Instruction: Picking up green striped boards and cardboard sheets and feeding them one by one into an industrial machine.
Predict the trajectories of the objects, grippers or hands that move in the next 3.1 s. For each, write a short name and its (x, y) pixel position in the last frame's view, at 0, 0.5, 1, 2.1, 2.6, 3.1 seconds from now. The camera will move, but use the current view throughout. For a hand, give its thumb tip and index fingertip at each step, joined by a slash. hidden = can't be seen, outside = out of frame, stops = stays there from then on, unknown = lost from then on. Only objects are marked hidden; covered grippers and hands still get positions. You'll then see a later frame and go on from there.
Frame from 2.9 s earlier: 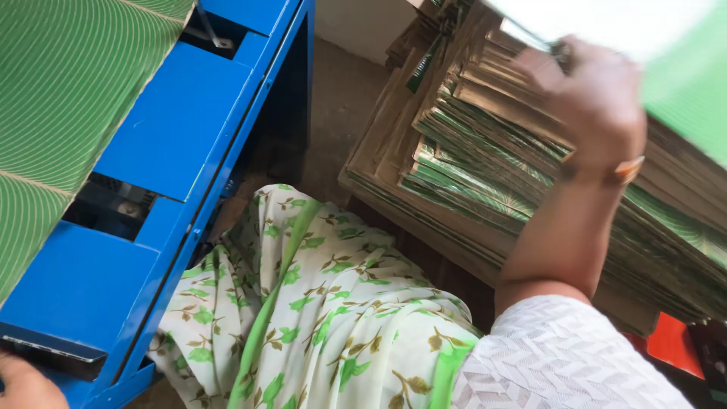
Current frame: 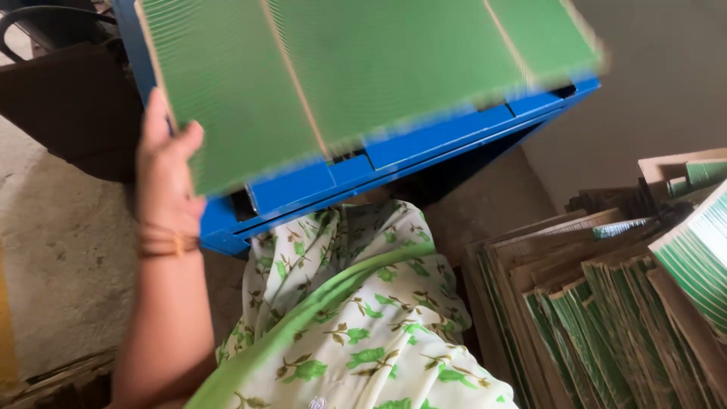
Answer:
green striped board: (375, 62) (300, 11) (352, 25) (344, 43) (344, 43) outside
green striped board: hidden hidden (707, 258) (661, 202) (540, 173) (561, 191)
left hand: (196, 125)/(173, 79) (164, 29)/(171, 16) (216, 58)/(208, 55) (530, 193)/(533, 181) (327, 163)/(337, 120) (271, 54)/(253, 42)

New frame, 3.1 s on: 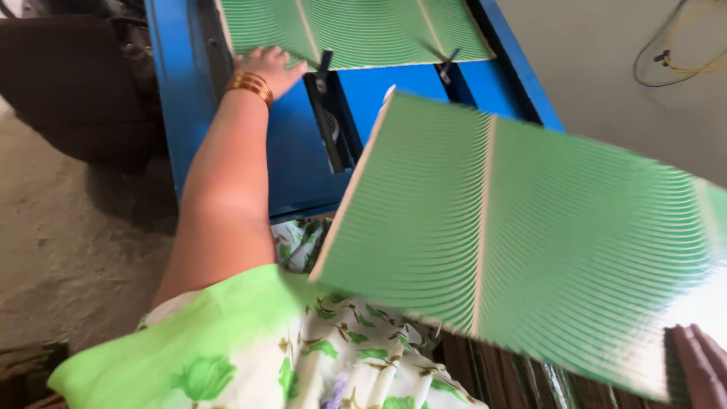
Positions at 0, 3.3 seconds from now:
green striped board: (557, 239) (367, 65)
left hand: (303, 66)/(287, 52) (265, 67)/(241, 62)
right hand: (648, 369)/(682, 333) (657, 346)/(682, 336)

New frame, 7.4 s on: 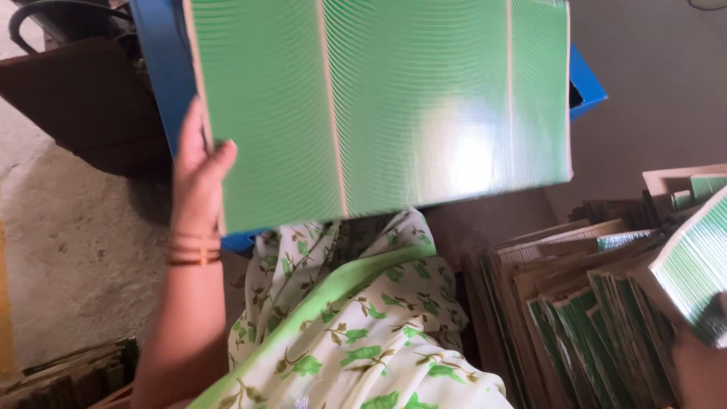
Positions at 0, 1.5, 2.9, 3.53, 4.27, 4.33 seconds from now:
green striped board: (392, 102) (352, 53) (352, 53) hidden hidden hidden
green striped board: (699, 261) (688, 185) (399, 113) (404, 116) (397, 81) (397, 74)
green striped board with brown back: hidden hidden (646, 277) (641, 286) (659, 228) (659, 215)
left hand: (233, 139)/(208, 92) (394, 138)/(403, 127) (232, 168)/(247, 157) (227, 164)/(244, 151) (226, 154)/(245, 146) (225, 153)/(245, 144)
right hand: (682, 316)/(693, 312) (686, 316)/(682, 289) (685, 314)/(717, 320) (679, 262)/(679, 268) (591, 213)/(588, 207) (593, 199)/(590, 193)

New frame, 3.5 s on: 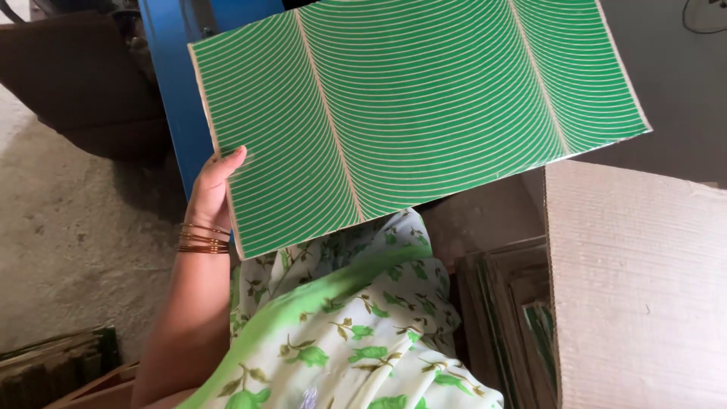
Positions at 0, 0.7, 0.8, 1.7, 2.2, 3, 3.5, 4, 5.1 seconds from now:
green striped board: (420, 114) (415, 79) (416, 72) (165, 38) (183, 32) (173, 33) (166, 55) outside (422, 141)
green striped board with brown back: (647, 290) (659, 237) (659, 225) (481, 83) (414, 29) (388, 36) (405, 48) (437, 49) (437, 49)
left hand: (240, 150)/(256, 139) (238, 140)/(257, 133) (237, 139)/(257, 132) (170, 140)/(191, 119) (178, 149)/(199, 127) (168, 148)/(190, 128) (168, 154)/(189, 134) (209, 144)/(230, 127) (193, 124)/(194, 120)
right hand: (687, 268)/(683, 275) (594, 220)/(590, 215) (597, 206)/(592, 200) unknown

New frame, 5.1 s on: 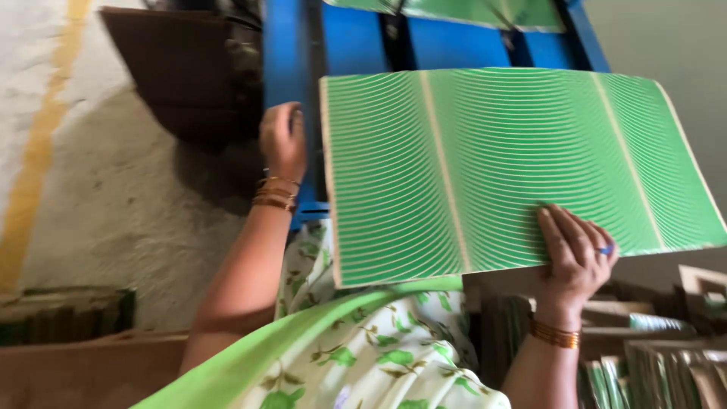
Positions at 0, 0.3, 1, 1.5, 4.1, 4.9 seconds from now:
green striped board: (517, 170) (506, 177) (496, 187) (501, 163) (445, 77) hidden
green striped board with dark spots: hidden hidden hidden hidden outside (569, 212)
left hand: (299, 110)/(299, 107) (304, 117)/(299, 108) (302, 122)/(298, 111) (305, 126)/(302, 116) (355, 162)/(344, 128) (357, 216)/(357, 195)
right hand: (550, 231)/(543, 209) (548, 233)/(538, 212) (553, 243)/(547, 224) (559, 217)/(556, 200) outside (543, 324)/(562, 272)

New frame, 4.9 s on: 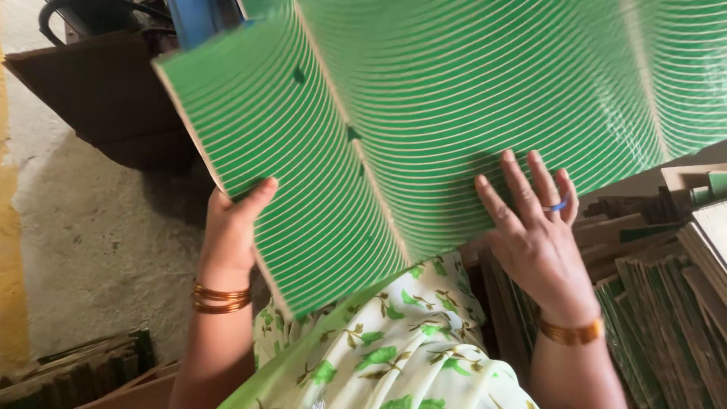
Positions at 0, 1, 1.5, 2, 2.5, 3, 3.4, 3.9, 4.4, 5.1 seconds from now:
green striped board with dark spots: (466, 114) (415, 142) (399, 133) (371, 31) outside (360, 50) (379, 58) stops
green striped board with brown back: hidden (668, 232) (668, 232) (668, 232) (668, 232) (668, 232) (668, 232) outside (526, 254) (459, 171)
left hand: (272, 181)/(271, 161) (247, 125)/(247, 113) (262, 142)/(227, 128) (246, 142)/(225, 130) (250, 142)/(232, 133) (248, 141)/(229, 132) (225, 148)/(202, 135) (237, 146)/(214, 127) (377, 239)/(381, 206) (286, 200)/(296, 184)
right hand: (485, 235)/(482, 178) (508, 197)/(487, 169) (509, 187)/(488, 159) (485, 60)/(455, 40) (427, 24)/(403, 17) (430, 113)/(408, 86) (601, 237)/outside (663, 261)/(679, 225) (529, 290)/(503, 261) (513, 224)/(494, 187)

